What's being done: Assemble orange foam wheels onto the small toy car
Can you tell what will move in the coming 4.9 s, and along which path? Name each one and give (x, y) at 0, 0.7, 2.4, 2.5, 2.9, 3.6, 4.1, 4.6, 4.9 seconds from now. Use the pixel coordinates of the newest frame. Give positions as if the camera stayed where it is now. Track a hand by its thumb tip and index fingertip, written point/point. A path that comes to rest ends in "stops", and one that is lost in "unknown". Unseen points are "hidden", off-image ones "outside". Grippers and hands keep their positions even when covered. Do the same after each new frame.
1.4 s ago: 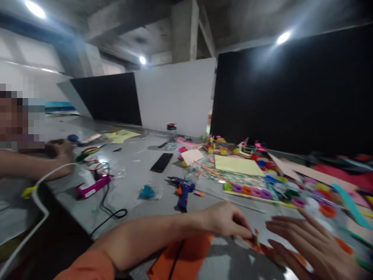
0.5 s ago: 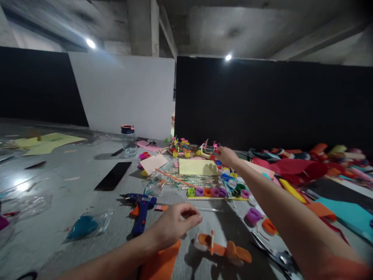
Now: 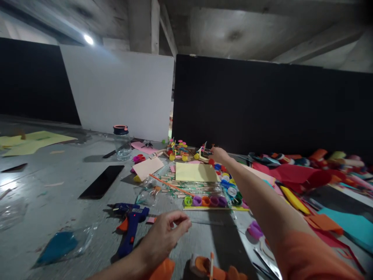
orange foam toy car: (217, 272) (217, 272) (217, 272) (217, 272) (217, 272) (222, 274) (224, 279) stops
yellow and red toy scooter with teal seat: (211, 159) (216, 159) outside outside outside outside outside hidden hidden
right hand: (209, 154)/(210, 151) (216, 155)/(217, 152) outside/(44, 275) (56, 265)/(75, 240) (227, 242)/(219, 227) outside outside/(224, 255) outside/(220, 251) outside/(223, 255)

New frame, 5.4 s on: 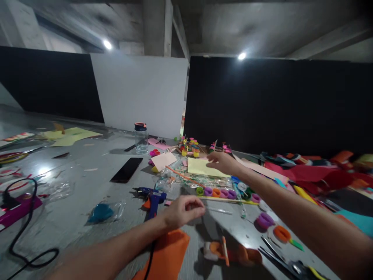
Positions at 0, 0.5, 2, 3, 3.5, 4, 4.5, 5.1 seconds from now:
orange foam toy car: (232, 254) (232, 254) (232, 254) (228, 248) (225, 246) (232, 251) (235, 251) (232, 249)
yellow and pink toy scooter: (194, 151) (186, 149) (90, 224) (90, 224) hidden hidden hidden hidden
left hand: (206, 213)/(206, 213) (202, 216)/(205, 216) (206, 221)/(207, 219) (227, 253)/(223, 246) (224, 253)/(226, 244) (227, 256)/(225, 249) (227, 253)/(226, 248) (222, 254)/(222, 248)
right hand: (207, 164)/(207, 161) (186, 150)/(186, 146) (102, 196)/(113, 189) (233, 259)/(226, 243) (231, 255)/(222, 246) (236, 260)/(226, 235) (250, 268)/(242, 238) (254, 270)/(246, 249)

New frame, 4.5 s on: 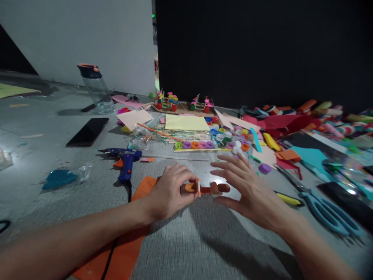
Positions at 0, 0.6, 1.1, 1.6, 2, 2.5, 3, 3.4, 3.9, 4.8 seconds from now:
orange foam toy car: (205, 189) (203, 188) (204, 187) (202, 187) (202, 187) (203, 187) (203, 187) (187, 149) (173, 119) (179, 116)
left hand: (197, 192)/(196, 188) (193, 193)/(193, 189) (193, 192)/(191, 188) (194, 193)/(190, 189) (193, 193)/(190, 189) (194, 193)/(190, 188) (193, 194)/(192, 187) (178, 160)/(176, 150) (167, 117)/(165, 114) (150, 88)/(149, 88)
right hand: (214, 198)/(210, 178) (218, 198)/(213, 185) (218, 195)/(209, 176) (219, 190)/(212, 185) (220, 188)/(213, 184) (219, 188)/(212, 184) (235, 169)/(229, 162) (238, 169)/(232, 161) (234, 172)/(227, 166) (225, 179)/(220, 176)

